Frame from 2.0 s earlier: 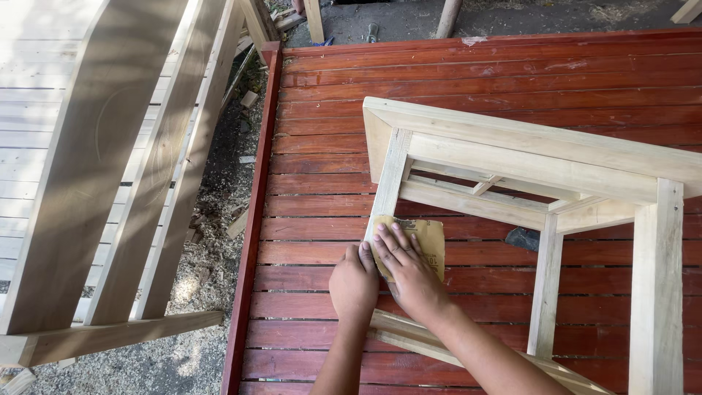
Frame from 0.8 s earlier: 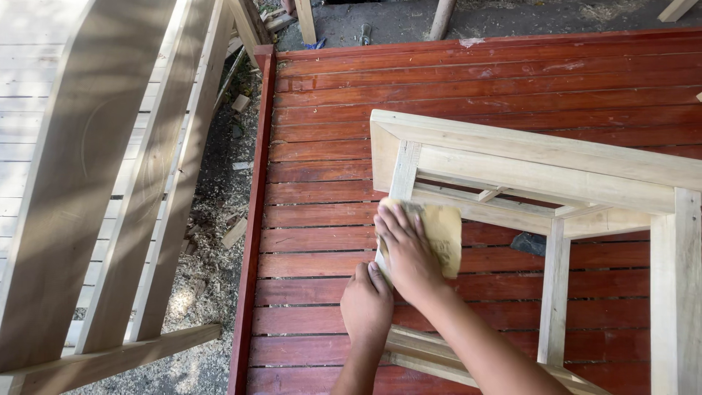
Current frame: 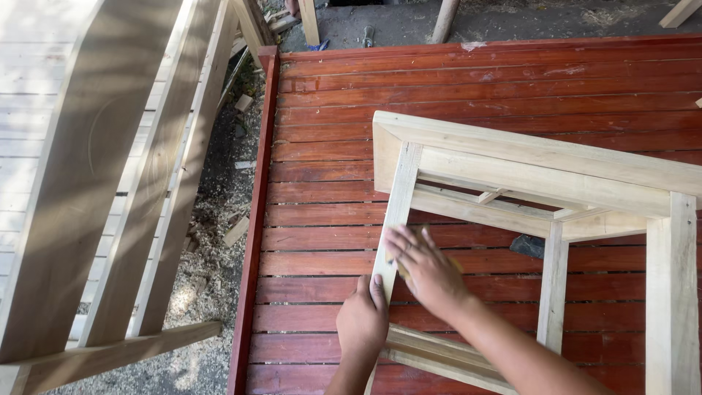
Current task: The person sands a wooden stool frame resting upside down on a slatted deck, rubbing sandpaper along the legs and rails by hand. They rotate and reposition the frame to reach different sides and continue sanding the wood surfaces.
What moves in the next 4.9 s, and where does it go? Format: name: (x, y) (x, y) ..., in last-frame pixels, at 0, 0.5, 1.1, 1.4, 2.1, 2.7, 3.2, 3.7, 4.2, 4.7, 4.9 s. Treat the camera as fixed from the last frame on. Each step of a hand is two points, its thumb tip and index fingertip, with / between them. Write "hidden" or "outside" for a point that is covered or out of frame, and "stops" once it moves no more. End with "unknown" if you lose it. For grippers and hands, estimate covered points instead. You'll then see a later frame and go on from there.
tan sandpaper sheet with dark grit side: (412, 263) (414, 229) (429, 251) (434, 211) (394, 265) (397, 213) (395, 209) (392, 239) (390, 263) (391, 231) (395, 232)
left hand: (375, 278)/(373, 291) (375, 279)/(370, 295) (376, 279)/(372, 296) (377, 279)/(372, 295) (377, 280)/(373, 296) (378, 280)/(375, 296) (371, 303)/(369, 320) (373, 302)/(372, 318) (374, 301)/(372, 320) (375, 292)/(372, 301) (383, 282)/(363, 250)
right hand: (396, 262)/(383, 237) (394, 245)/(386, 219) (394, 261)/(383, 233) (402, 237)/(390, 208) (377, 271)/(368, 244) (401, 220)/(390, 201) (386, 220)/(382, 205) (388, 231)/(385, 221) (383, 254)/(375, 236) (388, 239)/(377, 225) (394, 231)/(381, 210)

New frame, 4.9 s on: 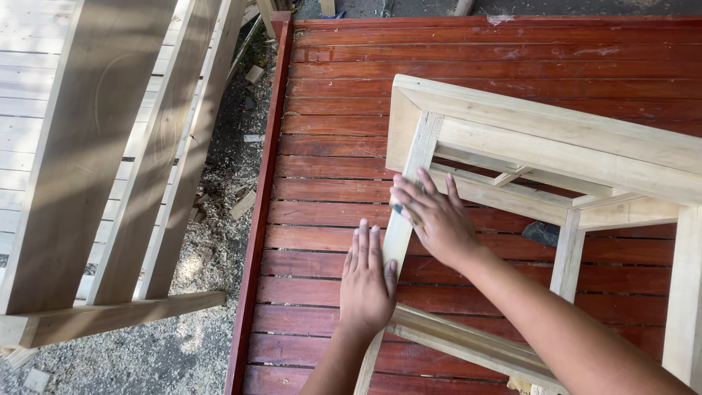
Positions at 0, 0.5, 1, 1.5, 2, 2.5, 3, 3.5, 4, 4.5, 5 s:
tan sandpaper sheet with dark grit side: (406, 211) (401, 234) (400, 226) (408, 217) (398, 215) (394, 196) (397, 180) (423, 181) (393, 233) (377, 217) (351, 293)
left hand: (391, 260)/(372, 227) (399, 278)/(392, 236) (393, 273)/(391, 237) (391, 268)/(390, 233) (387, 262)/(382, 230) (382, 263)/(377, 232) (377, 261)/(371, 234) (369, 258)/(353, 239) (387, 232)/(387, 234) (389, 237)/(372, 203) (362, 318)/(354, 276)
right hand: (405, 209)/(393, 186) (398, 227)/(382, 203) (396, 236)/(380, 214) (410, 231)/(395, 211) (403, 240)/(385, 220) (398, 224)/(375, 208) (409, 198)/(385, 180) (440, 191)/(427, 177) (388, 192)/(384, 203) (451, 184)/(435, 134) (432, 191)/(416, 136)

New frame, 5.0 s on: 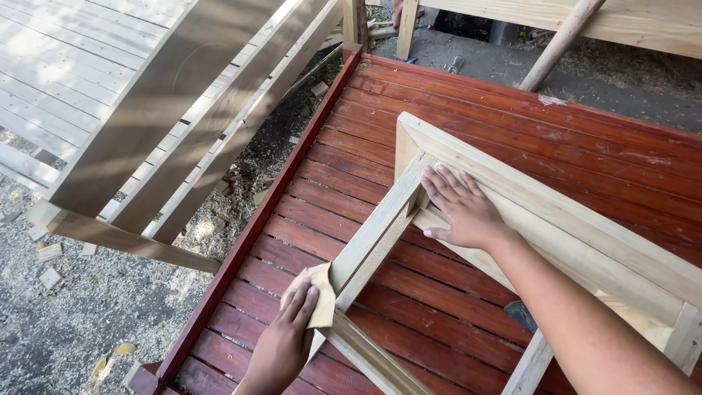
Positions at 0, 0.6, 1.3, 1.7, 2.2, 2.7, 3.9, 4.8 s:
tan sandpaper sheet with dark grit side: (311, 295) (344, 265) (336, 274) (335, 275) (319, 269) (306, 284) (339, 243) (331, 238)
left hand: (314, 322)/(320, 281) (359, 292)/(355, 251) (346, 286)/(346, 260) (346, 290)/(343, 269) (344, 293)/(338, 283) (340, 290)/(346, 282) (367, 246)/(370, 243) (368, 245)/(373, 243)

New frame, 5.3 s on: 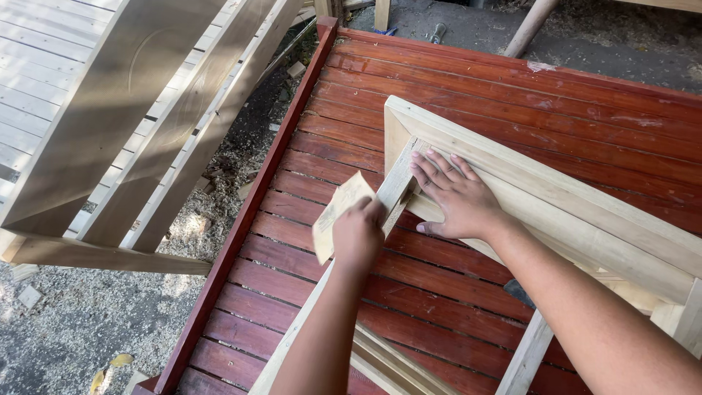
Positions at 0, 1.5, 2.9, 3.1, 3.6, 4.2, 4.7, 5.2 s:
tan sandpaper sheet with dark grit side: (342, 214) (325, 243) (356, 226) (381, 184) (379, 189) (360, 224) (327, 256) (365, 212)
left hand: (375, 219)/(380, 216) (372, 224)/(376, 221) (364, 215)/(358, 218) (384, 182)/(377, 187) (380, 190)/(374, 194) (364, 212)/(362, 215) (365, 209)/(366, 210) (365, 204)/(367, 205)

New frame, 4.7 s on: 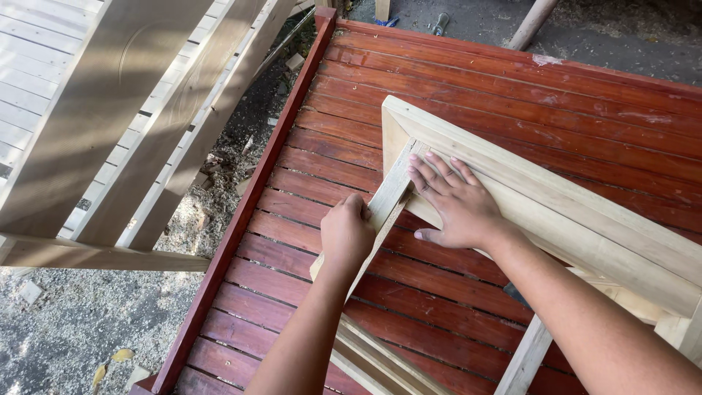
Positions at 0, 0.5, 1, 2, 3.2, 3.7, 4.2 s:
tan sandpaper sheet with dark grit side: (324, 258) (363, 213) (368, 202) (378, 205) (363, 174) stops
left hand: (363, 210)/(363, 211) (362, 204)/(365, 205) (373, 196)/(369, 199) (379, 195)/(377, 197) (412, 162)/(414, 160) (416, 165)/(414, 166) (417, 177)/(420, 174)
right hand: (417, 236)/(411, 167) (417, 237)/(410, 168) (419, 236)/(411, 167) (421, 234)/(413, 168) (414, 231)/(427, 155) (413, 227)/(432, 152) (414, 223)/(431, 150)

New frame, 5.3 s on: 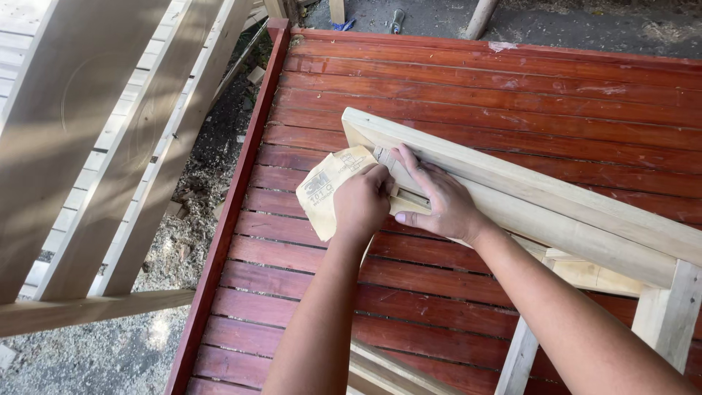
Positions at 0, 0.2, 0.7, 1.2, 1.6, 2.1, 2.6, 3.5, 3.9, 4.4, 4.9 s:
tan sandpaper sheet with dark grit side: (331, 190) (317, 221) (318, 270) (297, 322) (368, 195) (366, 209) (309, 328) (342, 277) (301, 373) (307, 355) (308, 334)
left hand: (385, 184)/(387, 186) (362, 217)/(364, 218) (326, 281)/(309, 247) (306, 360)/(317, 318) (371, 227)/(382, 189) (358, 246)/(375, 210) (302, 372)/(323, 327) (346, 311)/(356, 280) outside/(321, 369) (313, 388)/(331, 351) (307, 373)/(331, 334)
right hand: (395, 218)/(402, 142) (397, 217)/(401, 142) (397, 217)/(395, 146) (396, 219)/(388, 154) (401, 213)/(392, 151) (407, 215)/(391, 152) (405, 212)/(390, 152) (350, 306)/(348, 276) (345, 325)/(351, 305) (344, 325)/(349, 314) (354, 331)/(358, 302)

